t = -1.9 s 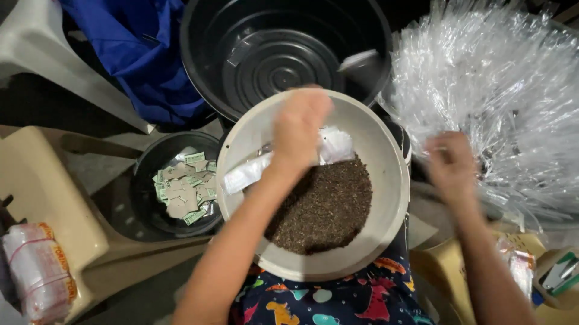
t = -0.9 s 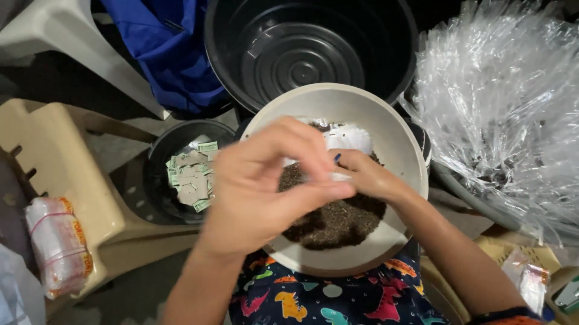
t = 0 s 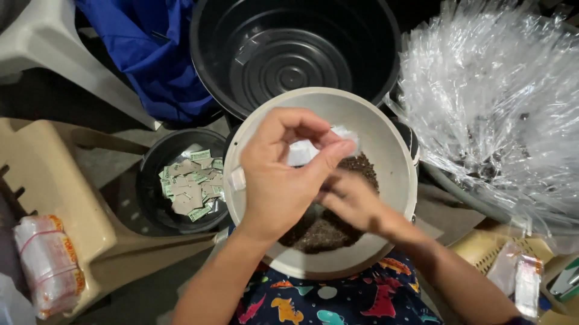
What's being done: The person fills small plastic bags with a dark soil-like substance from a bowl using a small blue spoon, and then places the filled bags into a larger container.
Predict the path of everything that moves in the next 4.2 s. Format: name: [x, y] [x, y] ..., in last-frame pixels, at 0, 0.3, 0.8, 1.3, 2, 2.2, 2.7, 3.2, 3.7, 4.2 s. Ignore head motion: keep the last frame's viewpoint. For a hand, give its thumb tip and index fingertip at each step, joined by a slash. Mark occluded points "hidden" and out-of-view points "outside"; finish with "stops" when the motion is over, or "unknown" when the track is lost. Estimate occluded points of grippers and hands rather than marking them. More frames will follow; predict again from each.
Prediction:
small blue spoon: [385, 154] [409, 150] [391, 153] [376, 156] [389, 159] [392, 160] [401, 163] [389, 158] [378, 163] [336, 169]
small clear plastic bag: [318, 194] [364, 163] [346, 174] [348, 169] [382, 179] [490, 127] hidden hidden hidden hidden
left hand: [356, 140]/[326, 124] [351, 179]/[356, 181] [334, 178]/[352, 167] [348, 180]/[347, 169] [303, 83]/[309, 91] [349, 141]/[348, 157] [349, 152]/[347, 148] [340, 160]/[340, 155] [345, 170]/[335, 147] [330, 151]/[335, 149]
right hand: [307, 197]/[310, 198] [384, 147]/[383, 145] [354, 172]/[352, 147] [356, 160]/[354, 154] [384, 181]/[382, 184] [490, 143]/[491, 154] [409, 143]/[387, 154] [394, 142]/[382, 144] [383, 149]/[372, 148] [330, 162]/[321, 139]

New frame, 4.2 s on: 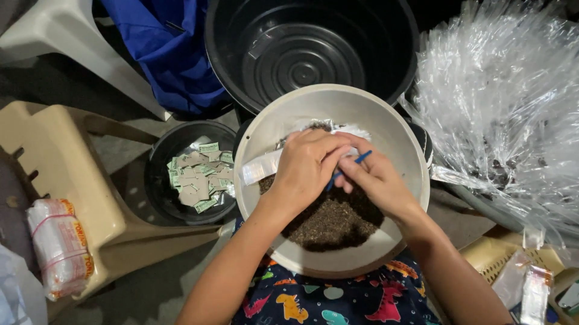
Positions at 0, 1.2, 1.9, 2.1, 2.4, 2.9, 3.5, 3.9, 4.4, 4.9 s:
small blue spoon: [348, 168] hidden hidden [447, 132] [363, 208] [378, 149] [393, 162] [455, 153] [514, 144] [441, 156]
small clear plastic bag: [349, 153] [334, 182] [347, 163] [394, 144] [336, 189] [361, 172] [352, 167] [432, 171] [503, 132] hidden
left hand: [345, 149]/[350, 148] [368, 152]/[348, 138] [375, 170]/[354, 131] [345, 155]/[350, 161] [335, 139]/[339, 137] [351, 167]/[363, 168] [366, 189]/[359, 164] [343, 95]/[345, 93] [375, 154]/[374, 150] [366, 172]/[366, 163]
right hand: [343, 161]/[335, 137] [363, 162]/[357, 163] [355, 168]/[352, 167] [423, 129]/[436, 132] [343, 204]/[336, 209] [365, 145]/[369, 151] [366, 160]/[370, 144] [430, 166]/[431, 160] [506, 140]/[508, 134] [333, 172]/[332, 172]

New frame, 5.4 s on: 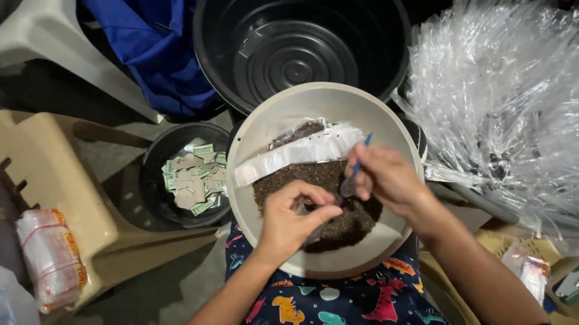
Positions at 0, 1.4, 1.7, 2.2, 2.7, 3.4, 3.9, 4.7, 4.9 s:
small blue spoon: [356, 167] [375, 160] [387, 157] [383, 161] [347, 214] [379, 152] [378, 173] hidden hidden
small clear plastic bag: [317, 224] [348, 193] [345, 193] [348, 165] [330, 199] [353, 172] [343, 190] [505, 126] hidden
left hand: [345, 210]/[325, 203] [358, 200]/[342, 193] [364, 189]/[347, 173] [384, 194]/[361, 141] [320, 147]/[329, 140] [341, 167]/[360, 162] [345, 169]/[345, 165] [349, 155]/[359, 146] [356, 156]/[360, 153]
right hand: [358, 143]/[350, 161] [381, 136]/[371, 151] [379, 160]/[368, 161] [360, 165]/[353, 159] [329, 203]/[325, 205] [359, 152]/[369, 150] [359, 170]/[353, 186] [496, 139]/[500, 138] [495, 138]/[504, 130]

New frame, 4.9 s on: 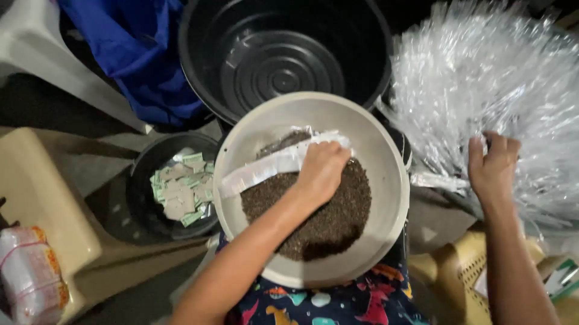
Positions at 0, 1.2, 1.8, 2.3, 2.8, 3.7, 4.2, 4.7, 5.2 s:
small blue spoon: hidden hidden [303, 187] [308, 182] [313, 177] [367, 146] [410, 121] [341, 161] [334, 181]
small clear plastic bag: hidden [293, 181] [299, 172] [277, 183] [280, 219] [310, 177] [336, 144] [273, 134] [239, 99]
left hand: [342, 162]/[346, 160] [319, 178]/[327, 172] [297, 160]/[299, 156] [305, 172]/[311, 166] [302, 207]/[281, 202] [349, 184]/[323, 130] [316, 146]/[325, 154] [271, 114]/[268, 102] [252, 111]/[247, 100]
right hand: [475, 141]/[484, 133] [293, 172]/[285, 162] [301, 183]/[298, 190] [296, 181]/[303, 200] [308, 169]/[305, 184] [320, 176]/[315, 171] [387, 112]/[381, 120] [344, 141]/[333, 156] [333, 170]/[329, 182]

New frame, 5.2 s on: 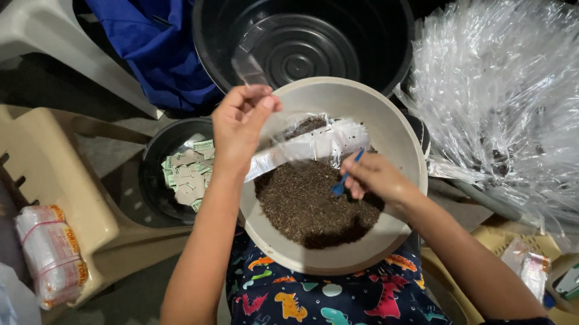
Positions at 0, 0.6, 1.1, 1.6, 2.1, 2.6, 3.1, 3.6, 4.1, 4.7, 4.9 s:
small blue spoon: [348, 172] [365, 155] [364, 167] [429, 108] [454, 103] [476, 99] [421, 128] [382, 148] [385, 154] hidden hidden
small clear plastic bag: [258, 86] [327, 186] [330, 189] [353, 170] [343, 159] [372, 135] [359, 162] [351, 158] [350, 173] [438, 164] [512, 134]
left hand: [271, 98]/[266, 87] [343, 154]/[345, 144] [341, 162]/[342, 154] [356, 178]/[358, 172] [349, 160]/[344, 146] [339, 148]/[348, 164] [346, 166]/[365, 158] [345, 141]/[347, 137] [354, 173]/[356, 164] [345, 88]/[348, 92] [345, 180]/[360, 169]
right hand: [348, 162]/[343, 174] [367, 141]/[361, 152] [366, 147]/[359, 161] [435, 91]/[417, 109] [392, 125]/[375, 110] [450, 86]/[439, 106] [373, 133]/[365, 143] [357, 149]/[358, 150] [363, 157]/[359, 159] [445, 158]/[444, 154] [514, 143]/[515, 144]

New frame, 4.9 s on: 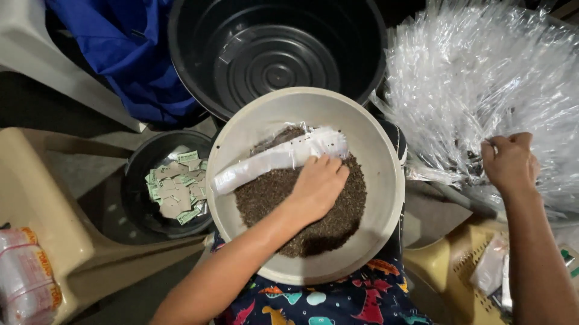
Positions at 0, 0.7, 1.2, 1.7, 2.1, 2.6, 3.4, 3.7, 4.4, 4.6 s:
small blue spoon: hidden hidden [341, 176] hidden hidden hidden [362, 165] [356, 200] [384, 168] [341, 171]
small clear plastic bag: hidden [296, 179] [310, 216] [338, 199] [354, 161] [327, 174] [331, 179] [313, 163] hidden hidden
small clear plastic bag: hidden hidden hidden hidden hidden hidden hidden hidden [340, 150] [307, 167]
left hand: [325, 186]/[339, 174] [331, 174]/[345, 163] [324, 205]/[309, 194] [344, 163]/[323, 143] [350, 184]/[350, 180] [315, 175]/[331, 163] [344, 196]/[336, 174] [255, 90]/[261, 95] [342, 157]/[343, 156] [340, 165]/[334, 167]
right hand: [486, 143]/[488, 143] [303, 177]/[297, 181] [338, 164]/[335, 178] [351, 177]/[339, 175] [365, 154]/[363, 144] [327, 179]/[325, 175] [341, 162]/[344, 148] [334, 197]/[332, 202] [392, 146]/[373, 155] [320, 180]/[304, 152]

